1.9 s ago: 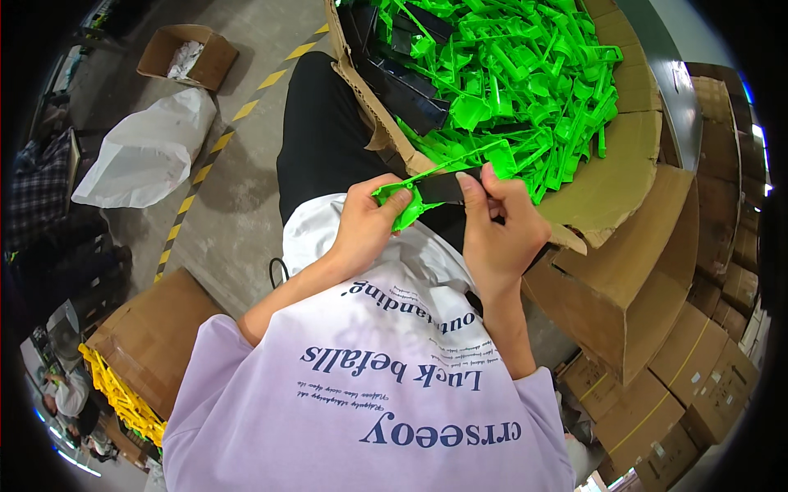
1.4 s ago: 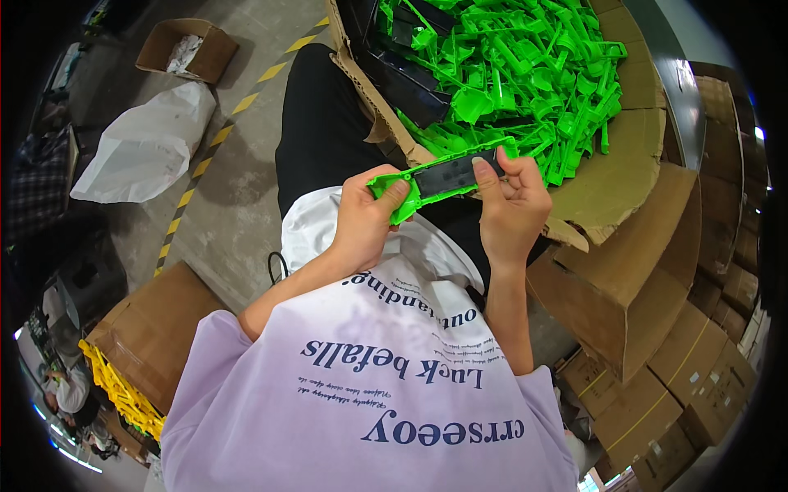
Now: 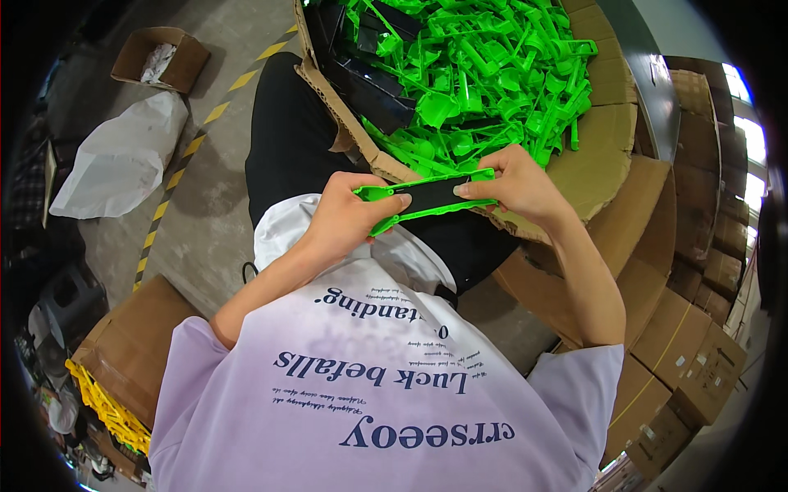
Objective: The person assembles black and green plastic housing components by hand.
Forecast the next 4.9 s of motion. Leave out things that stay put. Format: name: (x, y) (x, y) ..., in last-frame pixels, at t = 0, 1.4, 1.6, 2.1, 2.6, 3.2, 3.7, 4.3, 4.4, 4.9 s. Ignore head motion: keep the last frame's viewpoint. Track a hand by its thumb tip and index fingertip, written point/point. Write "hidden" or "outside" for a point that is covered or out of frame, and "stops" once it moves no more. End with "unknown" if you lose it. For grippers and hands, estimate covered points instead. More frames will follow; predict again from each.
green plastic housing frame: (428, 198) (448, 247) (467, 242) hidden hidden hidden hidden hidden hidden hidden
black plastic insert panel: (433, 194) (456, 244) (476, 241) hidden hidden hidden hidden hidden hidden hidden
green plastic housing frame: hidden hidden hidden hidden hidden (473, 196) (394, 184) (401, 181) stops
left hand: (409, 200)/(400, 209) (408, 247)/(411, 244) (410, 249)/(410, 222) (407, 221)/(415, 224) (380, 249)/(413, 245) (407, 218)/(415, 206) (365, 201)/(363, 215) (371, 197)/(366, 212) stops
right hand: (463, 193)/(479, 198) (507, 229)/(490, 200) (526, 241)/(537, 215) (632, 272)/(623, 261) (511, 145)/(513, 135) (527, 174)/(520, 164) (485, 117)/(497, 122) (468, 133)/(473, 130) (469, 135)/(470, 133) (498, 125)/(497, 129)

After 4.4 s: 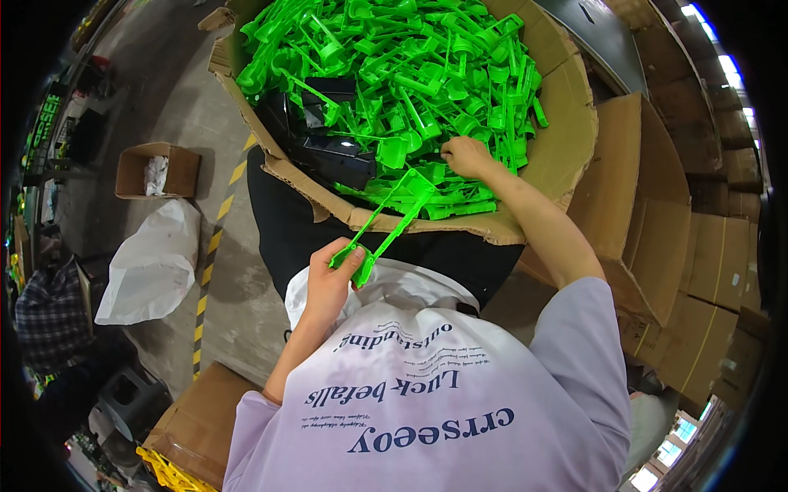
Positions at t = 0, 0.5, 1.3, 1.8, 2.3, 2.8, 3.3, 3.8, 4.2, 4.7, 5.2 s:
green plastic housing frame: (384, 226) (386, 225) (388, 223) (390, 223) (391, 222) (389, 224) (385, 226) (397, 230) (401, 231) (405, 229) (409, 230)
black plastic insert panel: hidden (447, 135) (416, 204) (381, 233) (383, 233) (382, 229) (391, 219) (402, 224) (405, 225) (409, 223) (412, 225)
left hand: (363, 248)/(364, 262) (362, 247)/(364, 261) (369, 244)/(375, 255) (370, 245)/(378, 251) (371, 244)/(378, 252) (369, 246)/(375, 255) (364, 243)/(371, 252) (373, 245)/(378, 251) (378, 243)/(380, 251) (383, 242)/(383, 245) (386, 242)/(387, 247)
right hand: (446, 157)/(447, 154) (458, 141)/(460, 144) (415, 196)/(438, 169) (389, 225)/(406, 223) (392, 222)/(410, 230) (389, 218)/(409, 227) (406, 206)/(423, 204) (424, 208)/(440, 197) (428, 216)/(446, 211) (433, 213)/(454, 211) (434, 206)/(457, 206)

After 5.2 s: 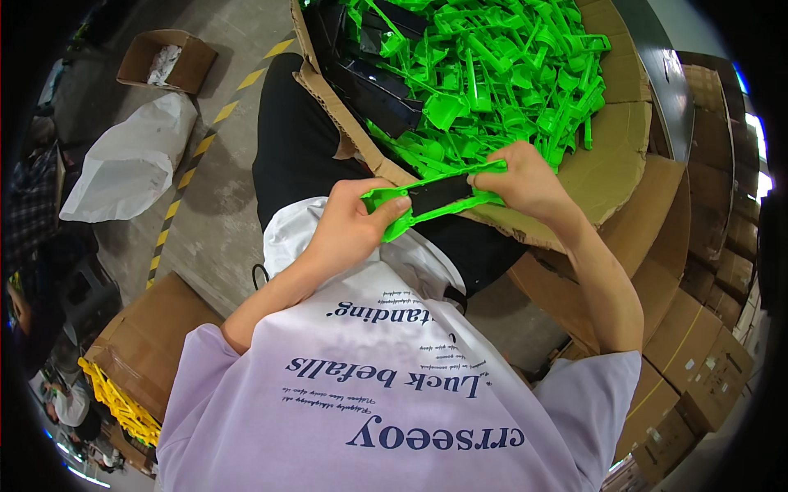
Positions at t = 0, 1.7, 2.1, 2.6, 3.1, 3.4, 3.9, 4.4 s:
green plastic housing frame: (435, 198) (413, 182) (415, 183) (416, 182) (414, 181) (414, 184) (430, 188) (420, 197)
black plastic insert panel: (440, 194) (432, 189) (425, 189) (424, 194) (424, 189) (423, 183) (437, 184) (425, 194)
left hand: (406, 203)/(403, 209) (384, 198)/(384, 205) (388, 198)/(390, 203) (388, 197)/(392, 201) (383, 196)/(387, 204) (386, 197)/(389, 204) (396, 196)/(401, 199) (400, 203)/(397, 204)
right hand: (470, 182)/(492, 191) (466, 188)/(478, 195) (449, 181)/(462, 169) (452, 184)/(468, 178) (450, 175)/(460, 175) (455, 165)/(459, 164) (474, 177)/(489, 178) (455, 191)/(475, 201)

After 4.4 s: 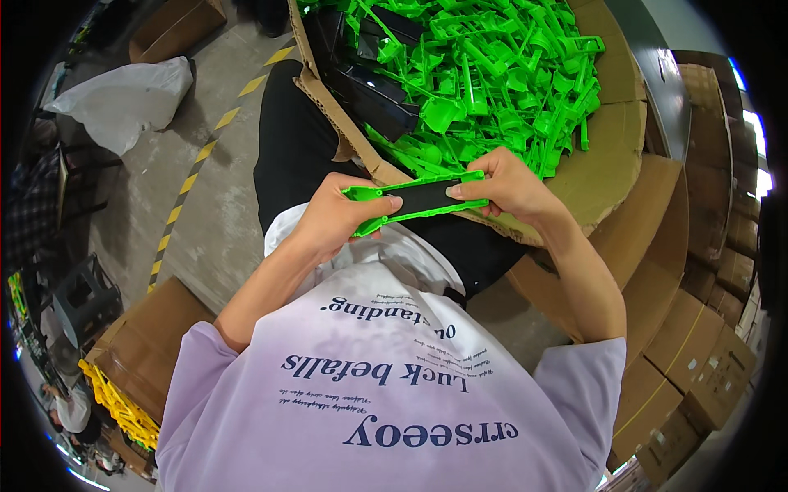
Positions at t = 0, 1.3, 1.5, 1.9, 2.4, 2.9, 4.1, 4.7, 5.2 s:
green plastic housing frame: (419, 200) (428, 252) (435, 267) (427, 276) (444, 259) (646, 270) hidden hidden hidden
black plastic insert panel: (424, 197) (440, 252) (452, 273) (442, 278) (454, 262) hidden hidden hidden hidden
green plastic housing frame: hidden hidden hidden hidden hidden hidden (513, 153) (412, 195) (416, 186)
black plastic insert panel: (398, 26) (398, 26) (398, 26) (398, 26) (398, 26) (398, 26) (398, 26) (420, 31) (476, 48)
left hand: (398, 206)/(396, 207) (387, 241)/(389, 251) (388, 263)/(392, 274) (381, 275)/(373, 269) (412, 273)/(415, 254) (424, 234)/(426, 246) (392, 198)/(393, 186) (376, 199)/(376, 218) (377, 192)/(377, 208)
right hand: (453, 194)/(472, 203) (530, 203)/(467, 203) (558, 225)/(475, 226) (463, 291)/(483, 236) (489, 256)/(500, 237) (639, 264)/(627, 249) (568, 134)/(562, 160) (426, 45)/(430, 31) (469, 40)/(468, 27)

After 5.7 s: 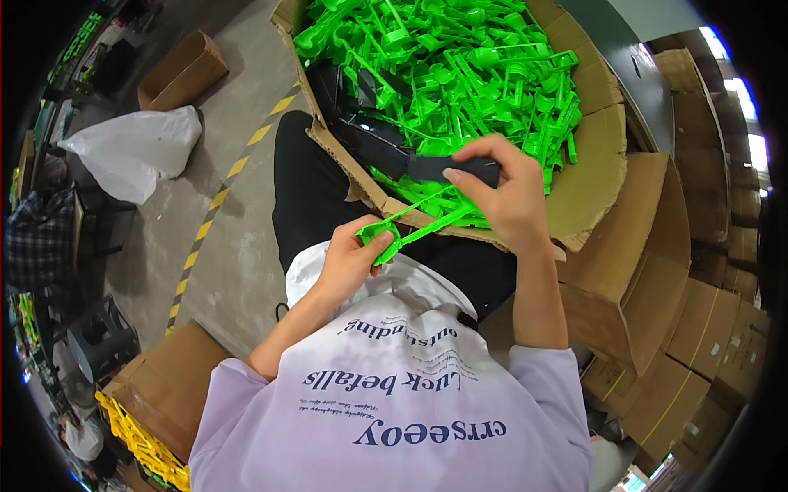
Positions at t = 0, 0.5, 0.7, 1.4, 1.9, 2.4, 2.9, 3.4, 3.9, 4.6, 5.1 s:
green plastic housing frame: (420, 223) (419, 219) (421, 220) (419, 219) (420, 224) (426, 229) (423, 232) (422, 232) (425, 233) (440, 263) (652, 302)
black plastic insert panel: (453, 171) (428, 215) (418, 220) (418, 222) (423, 220) (429, 226) (426, 227) (426, 227) (428, 228) (450, 261) (654, 301)
left hand: (391, 234)/(392, 242) (394, 232)/(396, 243) (394, 233)/(396, 244) (393, 235)/(398, 243) (392, 231)/(394, 244) (403, 238)/(403, 244) (408, 235)/(402, 248) (408, 236)/(401, 249) (409, 236)/(403, 250) (389, 251)/(404, 275) (383, 223)/(425, 257)
right hand: (454, 177)/(462, 146) (436, 205)/(458, 191) (425, 214)/(443, 208) (436, 209)/(447, 214) (452, 204)/(466, 196) (455, 217)/(470, 217) (450, 220)/(474, 226) (453, 223)/(473, 226) (451, 221)/(465, 224) (509, 217)/(461, 232) (638, 251)/(635, 242)

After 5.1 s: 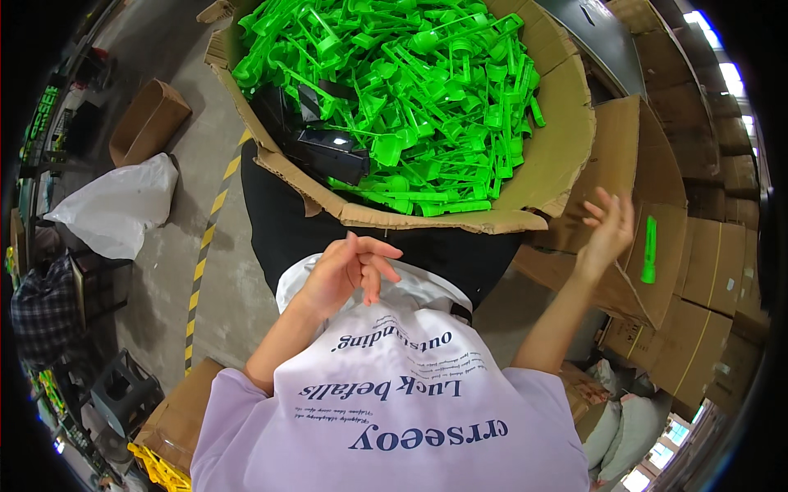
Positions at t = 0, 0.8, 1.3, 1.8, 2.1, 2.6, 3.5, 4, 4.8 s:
green plastic housing frame: hidden (448, 41) (419, 209) (382, 247) (396, 254) (386, 229) stops
black plastic insert panel: hidden hidden hidden hidden hidden (384, 109) (387, 223) (383, 233) (396, 222)
left hand: (344, 230)/(394, 254) (361, 251)/(377, 248) (343, 229)/(384, 237) (341, 254)/(350, 266) (360, 259)/(365, 271) (354, 244)/(361, 247) (372, 244)/(379, 249) (370, 242)/(375, 250) (368, 243)/(373, 252)
right hand: (622, 199)/(618, 190) (471, 70)/(473, 65) (469, 216)/(466, 213) (369, 153)/(378, 147) (331, 168)/(346, 153) (377, 118)/(383, 81) (392, 215)/(405, 202) (392, 225)/(400, 221) (411, 201)/(425, 208)

